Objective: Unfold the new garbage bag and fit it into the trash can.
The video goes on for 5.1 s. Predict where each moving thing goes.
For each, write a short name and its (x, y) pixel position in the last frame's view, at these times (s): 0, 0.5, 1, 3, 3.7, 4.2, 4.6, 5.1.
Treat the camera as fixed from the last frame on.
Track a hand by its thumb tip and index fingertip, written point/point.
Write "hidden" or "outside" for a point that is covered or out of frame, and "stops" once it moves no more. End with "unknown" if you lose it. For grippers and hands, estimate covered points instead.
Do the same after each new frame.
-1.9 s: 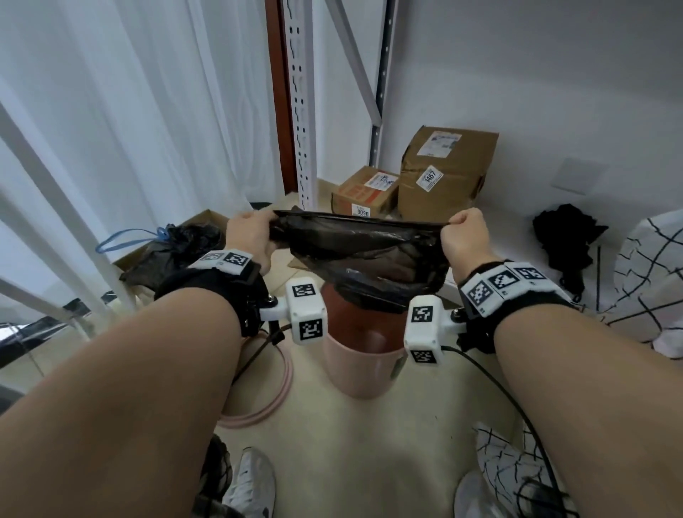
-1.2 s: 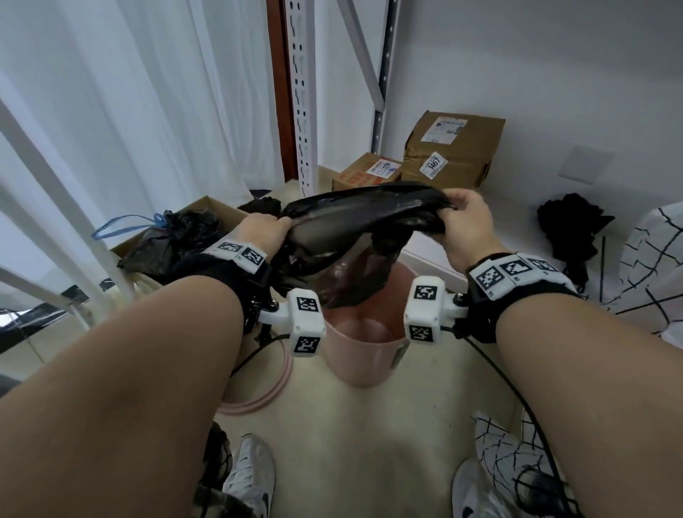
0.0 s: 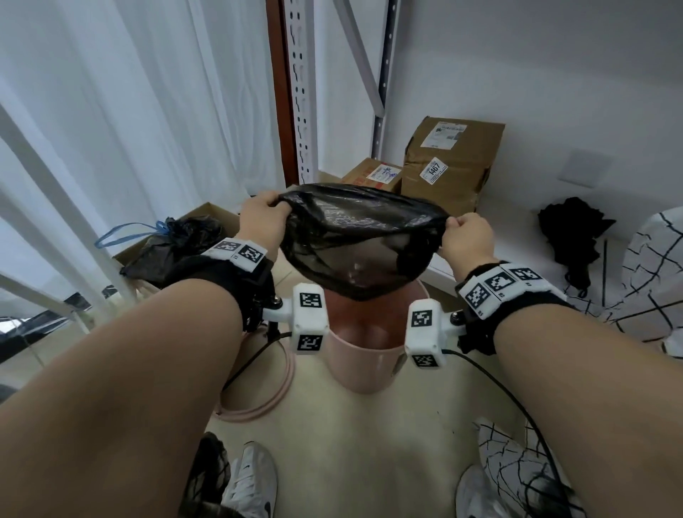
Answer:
black garbage bag: (361, 237) (364, 219) (349, 242) (357, 238) (359, 242) (357, 251) (352, 246) (367, 263)
left hand: (287, 206)/(297, 200) (327, 214)/(313, 207) (269, 195)/(281, 195) (295, 199)/(298, 211) (277, 225)/(265, 222) (323, 233)/(314, 240) (282, 192)/(288, 206) (359, 234)/(340, 209)
right hand: (451, 216)/(446, 227) (459, 205)/(449, 206) (397, 220)/(426, 224) (424, 219)/(424, 230) (448, 240)/(440, 219) (398, 228)/(434, 202) (434, 284)/(445, 245) (414, 237)/(404, 215)

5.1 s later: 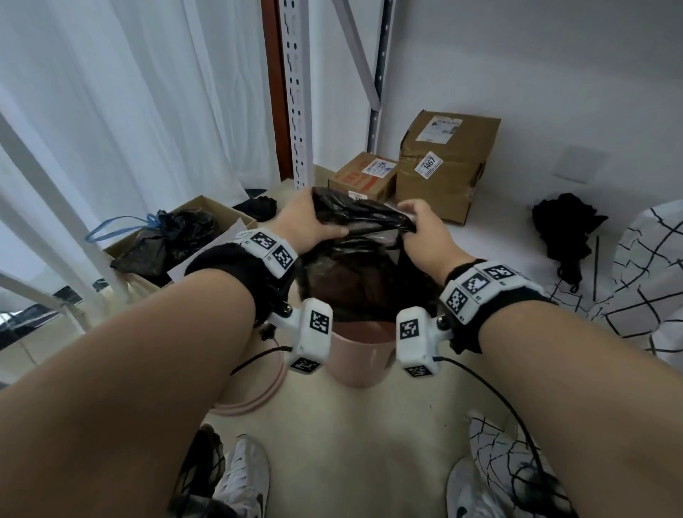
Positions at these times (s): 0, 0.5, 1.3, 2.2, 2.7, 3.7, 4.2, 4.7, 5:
black garbage bag: (361, 256) (361, 259) (366, 294) (359, 324) (355, 312) (360, 317) (366, 309) (368, 316) (361, 318)
left hand: (353, 228)/(334, 202) (283, 226)/(279, 228) (330, 264)/(327, 239) (352, 299)/(347, 302) (335, 276)/(346, 264) (365, 281)/(355, 273) (331, 270)/(329, 269) (364, 279)/(347, 281) (355, 291)/(353, 278)
right hand: (407, 230)/(398, 209) (420, 226)/(427, 206) (395, 270)/(393, 264) (378, 324)/(382, 327) (381, 328)/(389, 318) (369, 283)/(366, 284) (395, 282)/(386, 277) (370, 274)/(376, 295) (381, 315)/(382, 306)

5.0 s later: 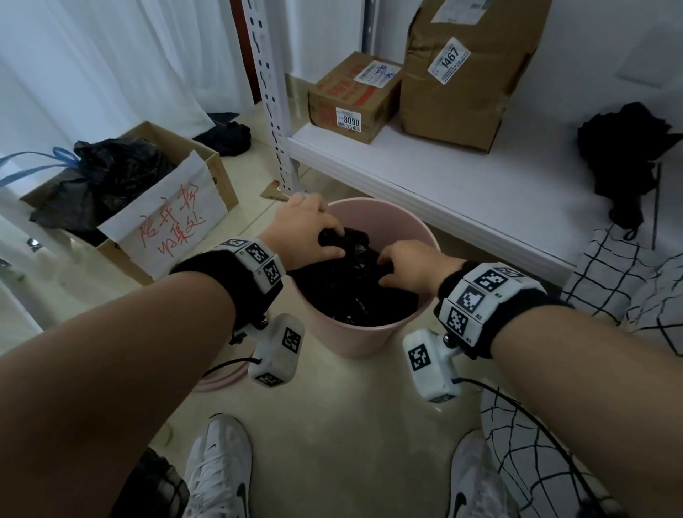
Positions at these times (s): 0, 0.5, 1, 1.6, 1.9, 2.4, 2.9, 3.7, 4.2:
black garbage bag: (352, 282) (345, 273) (355, 260) (344, 282) (338, 278) (352, 268) (354, 274) (355, 273) (362, 256)
left hand: (344, 248)/(341, 230) (321, 201)/(332, 203) (319, 194)/(320, 202) (326, 223)/(324, 219) (329, 211)/(317, 211) (326, 220)/(312, 208) (332, 208)/(313, 225) (335, 228)/(320, 225) (305, 207)/(308, 196)
right hand: (378, 278)/(380, 265) (361, 241)/(369, 204) (378, 231)/(391, 225) (346, 260)/(356, 267) (342, 280)/(344, 291) (386, 228)/(379, 227) (370, 228)/(377, 244) (399, 247)/(380, 247) (411, 217)/(408, 201)

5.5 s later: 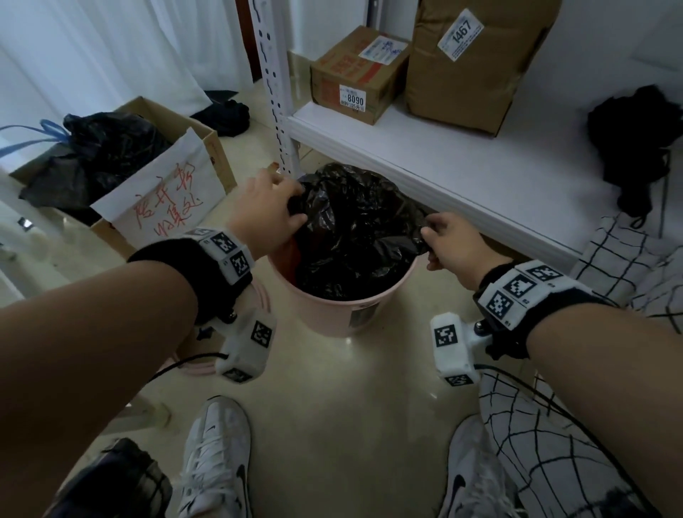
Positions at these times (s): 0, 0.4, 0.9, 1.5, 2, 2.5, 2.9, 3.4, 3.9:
black garbage bag: (354, 233) (362, 221) (365, 197) (367, 202) (368, 202) (366, 190) (349, 198) (356, 208) (363, 215)
pink trash can: (341, 269) (339, 261) (342, 244) (340, 250) (326, 260) stops
left hand: (307, 214)/(300, 187) (373, 309)/(365, 274) (351, 257)/(339, 248) (337, 203)/(328, 190) (325, 190)/(324, 186) (339, 193)/(338, 195) (299, 200)/(293, 181) (309, 216)/(303, 220) (325, 233)/(318, 233)
right hand: (424, 227)/(427, 219) (434, 232)/(429, 211) (390, 232)/(386, 232) (389, 216)/(377, 203) (398, 196)/(406, 222) (366, 248)/(371, 239) (339, 269)/(352, 260) (335, 268)/(333, 258) (329, 277)/(333, 243)

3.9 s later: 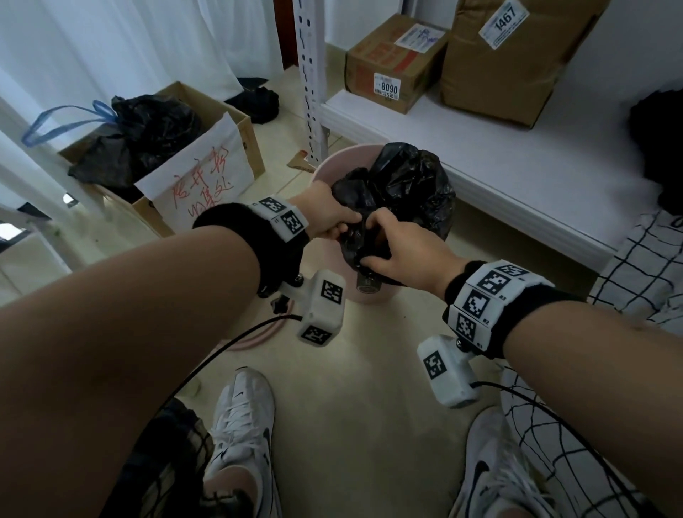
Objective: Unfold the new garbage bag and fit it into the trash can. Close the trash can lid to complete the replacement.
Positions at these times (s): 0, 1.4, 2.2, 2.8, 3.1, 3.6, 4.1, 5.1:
black garbage bag: (397, 201) (383, 210) (388, 211) (397, 202) (389, 216) (386, 221) (375, 236) (383, 230)
left hand: (358, 218)/(351, 218) (332, 212)/(325, 217) (314, 195)/(307, 189) (313, 187)/(311, 196) (304, 207)/(305, 213) (325, 217)/(312, 225) (301, 184)/(296, 178) (379, 256)/(363, 262)
right hand: (361, 260)/(366, 228) (345, 284)/(354, 257) (386, 287)/(401, 269) (339, 229)/(341, 203) (373, 292)/(378, 294) (343, 247)/(353, 230) (390, 237)/(384, 228) (375, 250)/(373, 256)

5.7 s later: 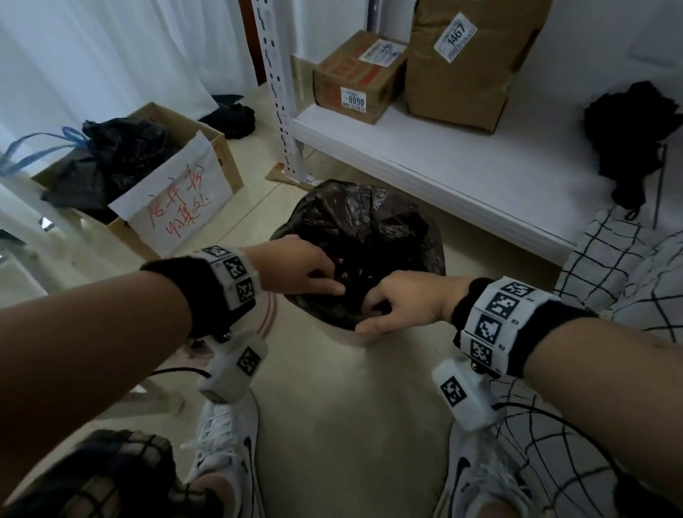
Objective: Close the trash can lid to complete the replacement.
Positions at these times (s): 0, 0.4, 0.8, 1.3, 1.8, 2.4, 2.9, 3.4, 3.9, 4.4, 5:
black garbage bag: (363, 248) (356, 252) (354, 261) (341, 260) (351, 241) (350, 237) (336, 246) (351, 255) (351, 255) (357, 248) (356, 243)
pink bear-face trash can lid: (235, 326) (235, 326) (235, 326) (235, 326) (235, 326) (210, 306) (169, 256) (185, 30) (434, 98) (371, 134) (353, 213)
left hand: (343, 290)/(325, 288) (333, 317)/(336, 293) (342, 271)/(321, 270) (291, 237)/(286, 226) (265, 214)/(255, 230) (251, 342)/(252, 343) (246, 268)/(239, 266) (287, 207)/(295, 192) (347, 172)/(348, 156) (289, 215)/(287, 231) (276, 161)/(283, 190)
right hand: (353, 326)/(371, 326) (356, 301)/(371, 307) (360, 258)/(364, 256) (329, 254)/(339, 257) (326, 262)/(335, 268) (333, 238)/(333, 245) (337, 219)/(340, 233) (385, 117)/(417, 126) (465, 183)/(464, 199) (426, 190)/(435, 188) (436, 238)/(429, 254)

